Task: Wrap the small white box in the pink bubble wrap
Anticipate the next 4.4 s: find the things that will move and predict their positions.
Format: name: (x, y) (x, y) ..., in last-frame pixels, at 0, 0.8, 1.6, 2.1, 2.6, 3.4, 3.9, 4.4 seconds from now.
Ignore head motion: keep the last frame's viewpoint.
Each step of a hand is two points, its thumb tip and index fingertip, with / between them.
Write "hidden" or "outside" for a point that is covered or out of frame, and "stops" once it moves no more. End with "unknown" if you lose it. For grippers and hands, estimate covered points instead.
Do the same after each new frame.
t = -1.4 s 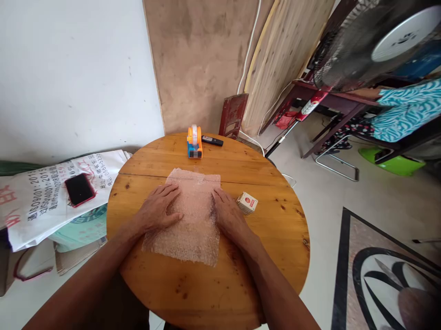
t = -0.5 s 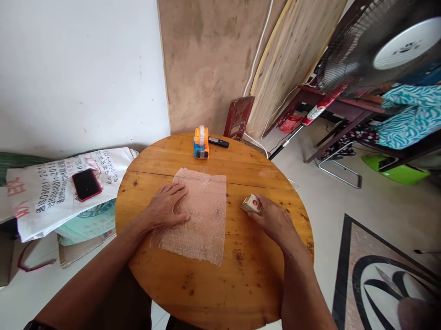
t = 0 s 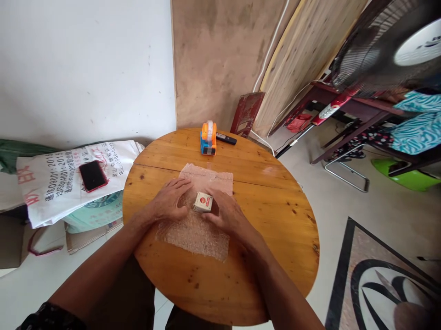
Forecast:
pink bubble wrap sheet: (198, 212) (198, 212) (198, 212) (205, 195) (203, 194) (204, 196) (203, 196) (206, 193)
left hand: (184, 207)/(194, 185) (180, 205)/(193, 185) (174, 249)/(182, 239) (186, 208)/(191, 210) (200, 191)/(197, 184) (205, 202)/(206, 195) stops
right hand: (206, 212)/(203, 190) (208, 211)/(204, 194) (207, 209)/(206, 192) (228, 192)/(217, 187) (216, 200)/(217, 198) (217, 202)/(217, 201) (220, 202)/(211, 200) (208, 209)/(202, 208)

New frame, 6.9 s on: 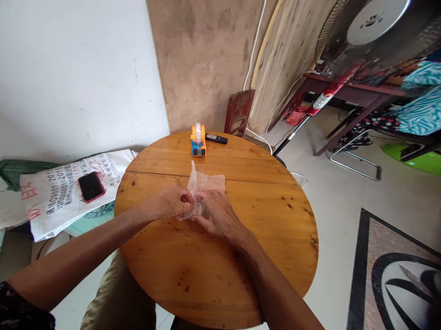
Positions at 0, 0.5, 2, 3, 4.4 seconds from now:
left hand: (190, 208)/(191, 211) (191, 207)/(194, 206) (194, 207)/(200, 203) (193, 203)/(196, 188) (190, 208)/(202, 203)
right hand: (193, 217)/(194, 203) (211, 193)/(204, 196) (213, 210)/(218, 216) (199, 215)/(193, 210) (201, 176)/(207, 177)

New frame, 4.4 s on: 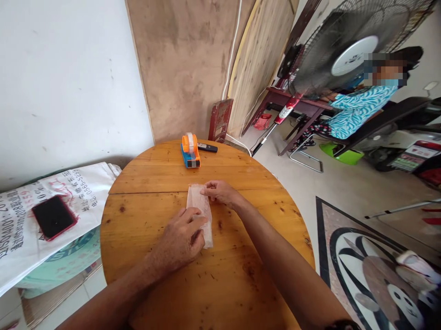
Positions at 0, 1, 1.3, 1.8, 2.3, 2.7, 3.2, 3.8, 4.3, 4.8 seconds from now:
small white box with red logo: (200, 227) (201, 230) (200, 232) (201, 234) (199, 239) (197, 237) (200, 224) (200, 221) (202, 224) (205, 232)
pink bubble wrap sheet: (200, 214) (201, 215) (201, 222) (200, 231) (200, 238) (198, 236) (200, 222) (200, 219) (202, 222) (205, 232)
left hand: (196, 230)/(208, 223) (196, 229)/(202, 221) (195, 227)/(191, 216) (201, 227)/(195, 222) (187, 242)/(196, 230) (190, 239)/(199, 229) (194, 216)/(191, 222) (198, 222)/(191, 191) (200, 224)/(200, 203) (205, 235)/(207, 218)
right hand: (200, 191)/(205, 191) (200, 195)/(207, 194) (204, 215)/(208, 213) (210, 233)/(203, 234) (210, 248)/(199, 249) (207, 246)/(194, 244) (206, 224)/(202, 212) (203, 226)/(201, 208) (206, 228)/(204, 211) (210, 210)/(209, 211)

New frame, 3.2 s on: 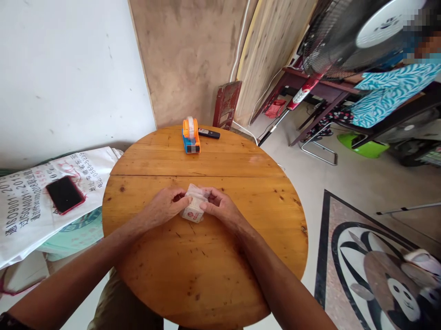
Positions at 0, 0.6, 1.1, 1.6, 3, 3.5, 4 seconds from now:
pink bubble wrap sheet: (195, 204) (196, 201) (197, 203) (199, 212) (192, 206) stops
left hand: (190, 197)/(187, 204) (193, 202)/(188, 175) (194, 205)/(197, 186) (198, 214)/(203, 200) (192, 196)/(193, 197) stops
right hand: (199, 204)/(198, 194) (197, 206)/(197, 190) (198, 208)/(200, 194) (204, 192)/(204, 193) (199, 201)/(193, 199) (209, 201)/(212, 179) (196, 215)/(198, 188)

